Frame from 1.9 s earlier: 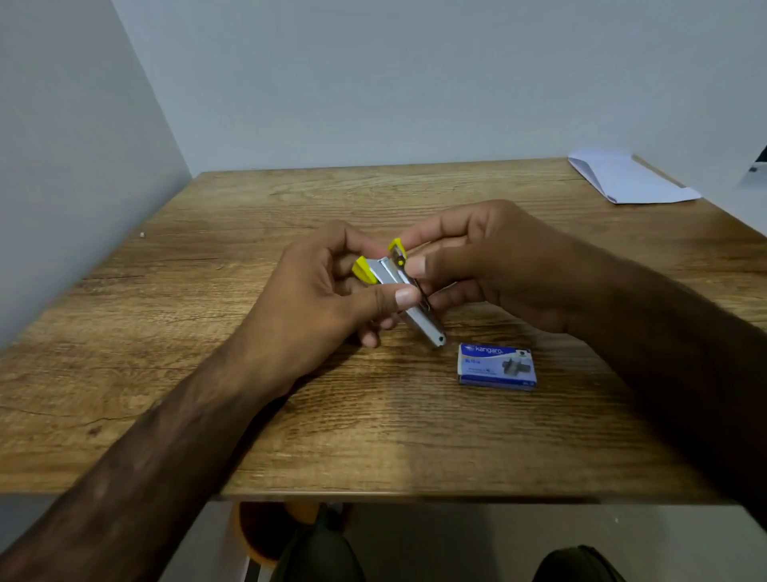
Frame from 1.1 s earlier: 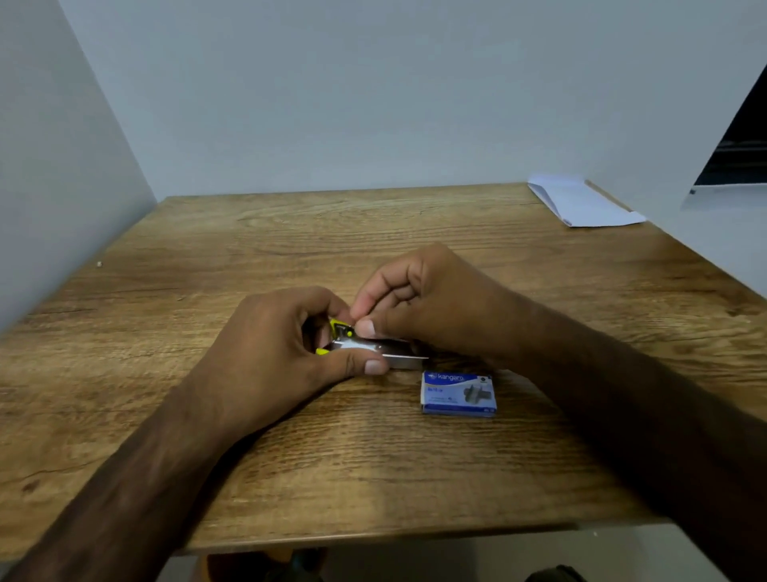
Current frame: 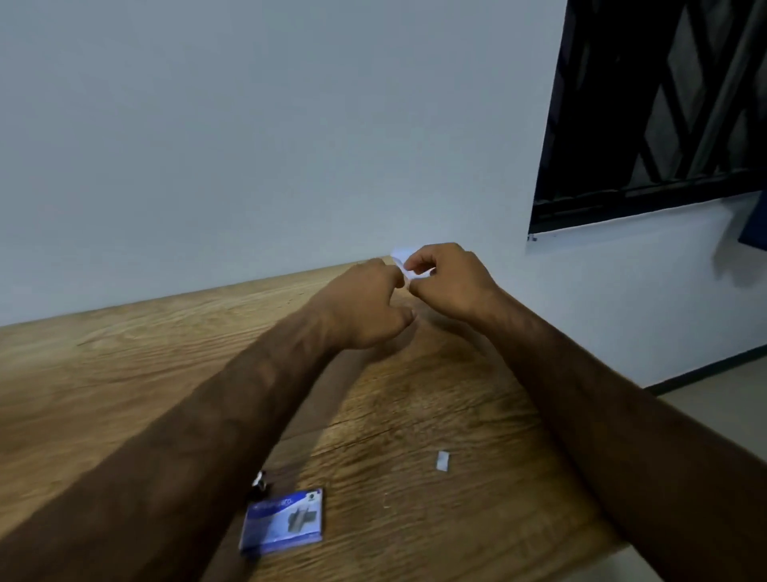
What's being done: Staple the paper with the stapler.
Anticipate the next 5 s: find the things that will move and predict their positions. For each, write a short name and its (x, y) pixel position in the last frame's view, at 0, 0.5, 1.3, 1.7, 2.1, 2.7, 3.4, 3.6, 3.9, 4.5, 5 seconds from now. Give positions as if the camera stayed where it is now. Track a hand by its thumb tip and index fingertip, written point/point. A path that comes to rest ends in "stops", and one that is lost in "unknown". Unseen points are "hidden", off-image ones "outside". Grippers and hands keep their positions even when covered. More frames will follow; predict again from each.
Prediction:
silver and yellow stapler: (258, 484) (258, 484) (258, 484) (258, 484) (258, 484) (258, 484) (258, 484) (258, 484) (258, 484) (206, 479) (323, 381)
folded white paper: (409, 263) (417, 269) (412, 298) (411, 285) (380, 299) (296, 362) (231, 392) (225, 388) (226, 384) (221, 376) (222, 373)
left hand: (411, 306)/(401, 286) (410, 302)/(408, 299) (370, 319)/(386, 309) (398, 310)/(392, 314) (383, 325)/(373, 326) (287, 392)/(296, 376) (210, 432)/(232, 406) (219, 441)/(228, 409) (219, 423)/(223, 424) (200, 436)/(214, 436) (237, 403)/(251, 385)
right hand: (416, 283)/(403, 266) (420, 285)/(430, 297) (447, 291)/(420, 293) (404, 304)/(407, 287) (395, 320)/(389, 289) (331, 384)/(302, 363) (257, 422)/(243, 410) (252, 418)/(248, 416) (252, 399)/(245, 397) (152, 524)/(192, 486) (283, 378)/(285, 400)

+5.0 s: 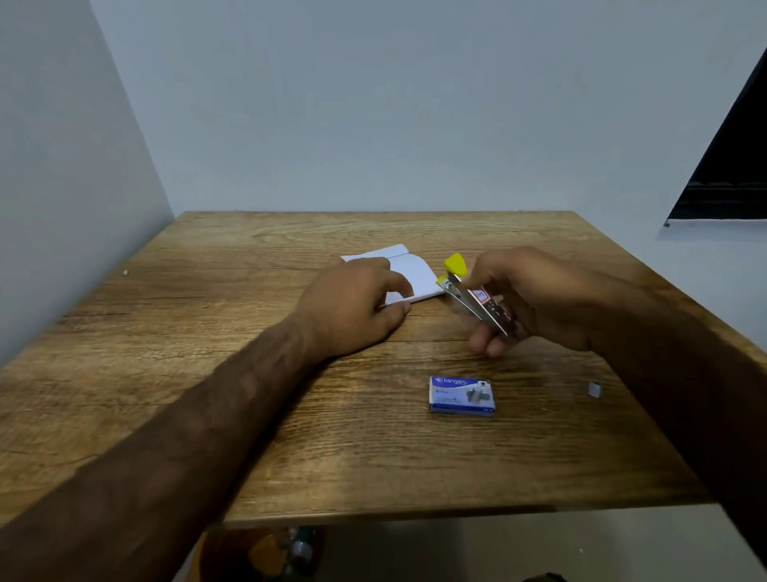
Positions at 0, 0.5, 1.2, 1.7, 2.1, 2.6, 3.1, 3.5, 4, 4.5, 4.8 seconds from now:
silver and yellow stapler: (477, 300) (485, 296) (477, 294) (475, 295) (474, 296) (480, 298) (497, 320) (404, 346) (357, 381) (385, 384) (385, 384)
folded white paper: (397, 272) (397, 270) (409, 269) (410, 269) (411, 267) (414, 270) (411, 274) (398, 271) (410, 277) (410, 274) (434, 272)
left hand: (410, 298)/(415, 288) (402, 296)/(390, 306) (413, 291)/(397, 305) (419, 290)/(402, 302) (420, 290)/(403, 302) (418, 290)/(403, 297) (418, 301)/(420, 296) (400, 316)/(411, 310) (387, 312)/(407, 302) (413, 305)/(414, 296) (430, 307)/(432, 302)
right hand: (463, 285)/(455, 304) (453, 260)/(444, 311) (433, 252)/(436, 302) (433, 258)/(440, 298) (433, 258)/(442, 298) (435, 254)/(435, 305) (448, 306)/(465, 327) (375, 375)/(379, 350) (325, 420)/(341, 387) (424, 305)/(422, 270) (439, 306)/(440, 278)

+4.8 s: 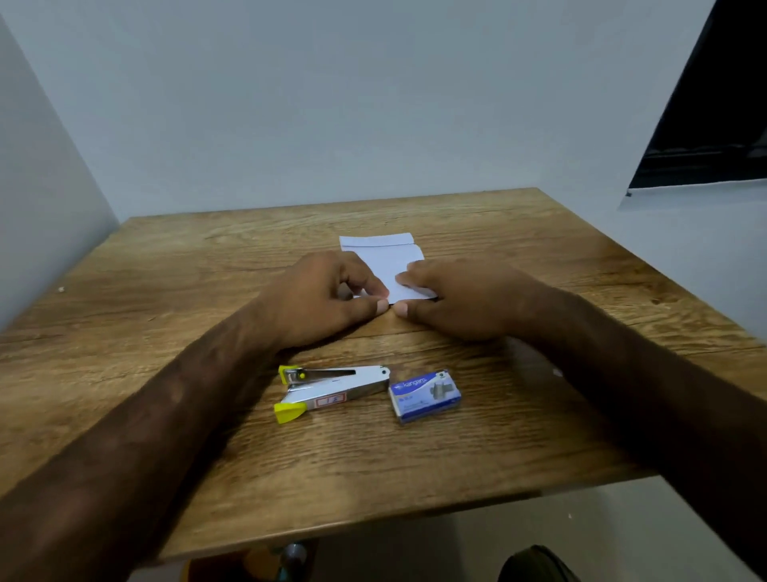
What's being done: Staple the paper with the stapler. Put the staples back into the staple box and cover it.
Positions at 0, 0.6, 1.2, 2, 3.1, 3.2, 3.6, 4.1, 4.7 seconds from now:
folded white paper: (386, 266) (524, 230) (517, 207) (520, 215) stops
small strip of staples: (557, 372) (557, 372) (557, 372) (557, 372) (545, 378) (543, 378) (507, 374) (457, 368) (456, 377)
left hand: (385, 303)/(387, 297) (524, 269)/(509, 269) (536, 250)/(528, 244) (506, 287)/(499, 231) (406, 449)/(401, 375) (408, 445)/(401, 383) (408, 434)/(403, 379) (414, 427)/(404, 385) (421, 416)/(424, 374)
right hand: (393, 301)/(396, 271) (540, 250)/(538, 243) (533, 231)/(527, 223) (531, 247)/(527, 222) (549, 378)/(534, 377) (552, 378)/(536, 378) (483, 377)/(463, 367) (445, 378)/(435, 364) (465, 368)/(455, 364)

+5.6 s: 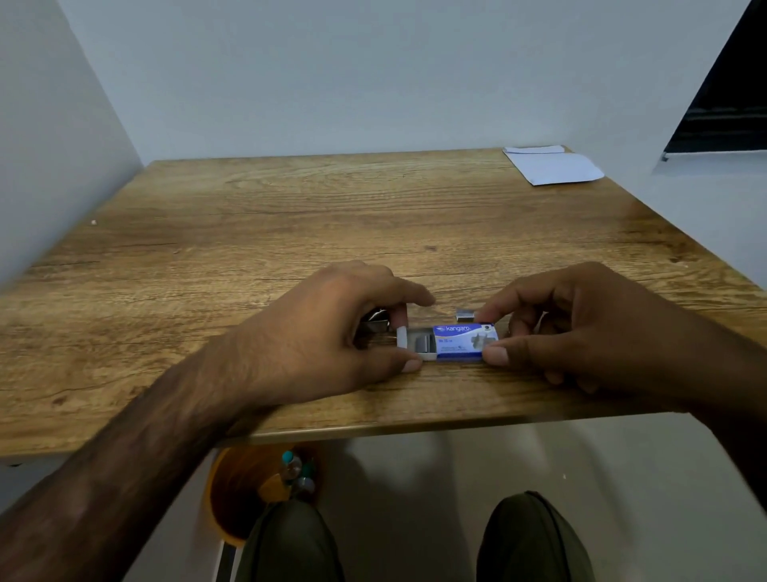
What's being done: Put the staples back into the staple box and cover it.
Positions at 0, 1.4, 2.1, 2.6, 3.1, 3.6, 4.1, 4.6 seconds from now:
blue staple box: (459, 342) (456, 349) (457, 353) (456, 353) (455, 351) (454, 349) (451, 358) (456, 348)
small strip of staples: (465, 317) hidden (421, 331) (413, 338) (413, 344) (416, 348) stops
left hand: (424, 360)/(439, 296) (419, 363)/(409, 291) (420, 365)/(404, 292) (418, 365)/(401, 289) (416, 364)/(403, 278) (420, 363)/(404, 279) (417, 364)/(403, 281) (418, 361)/(402, 331)
right hand: (493, 353)/(471, 318) (430, 285)/(430, 291) (428, 344)/(408, 331) (415, 342)/(400, 339) (419, 330)/(394, 344) (428, 322)/(407, 325) (430, 343)/(391, 345) (485, 378)/(454, 336)

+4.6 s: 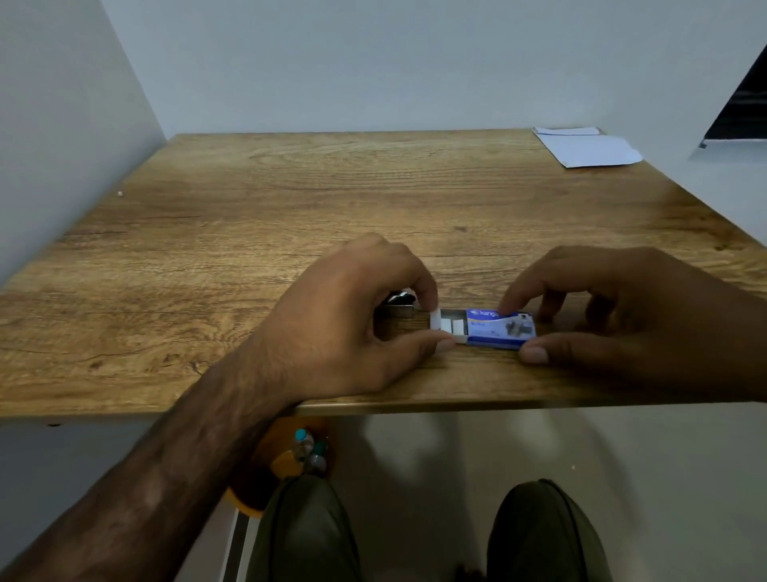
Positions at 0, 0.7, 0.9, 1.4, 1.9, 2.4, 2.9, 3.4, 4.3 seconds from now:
silver and yellow stapler: (400, 299) (400, 299) (400, 299) (400, 299) (400, 299) (367, 300) (406, 304) (411, 299) (397, 199)
blue staple box: (493, 328) (480, 327) (480, 327) (471, 326) (463, 326) (465, 325) (448, 278) (413, 287) (398, 187)
left hand: (454, 339)/(436, 308) (450, 337)/(445, 324) (450, 337)/(446, 322) (459, 342)/(453, 287) (381, 341)/(378, 250) (358, 318)/(357, 276) (399, 328)/(392, 277) (398, 313)/(396, 249) (386, 201)/(385, 186)
right hand: (527, 357)/(493, 315) (509, 354)/(482, 323) (510, 351)/(480, 322) (496, 349)/(468, 322) (488, 350)/(458, 322) (487, 350)/(457, 320) (474, 300)/(447, 273) (439, 317)/(406, 265) (424, 199)/(402, 189)

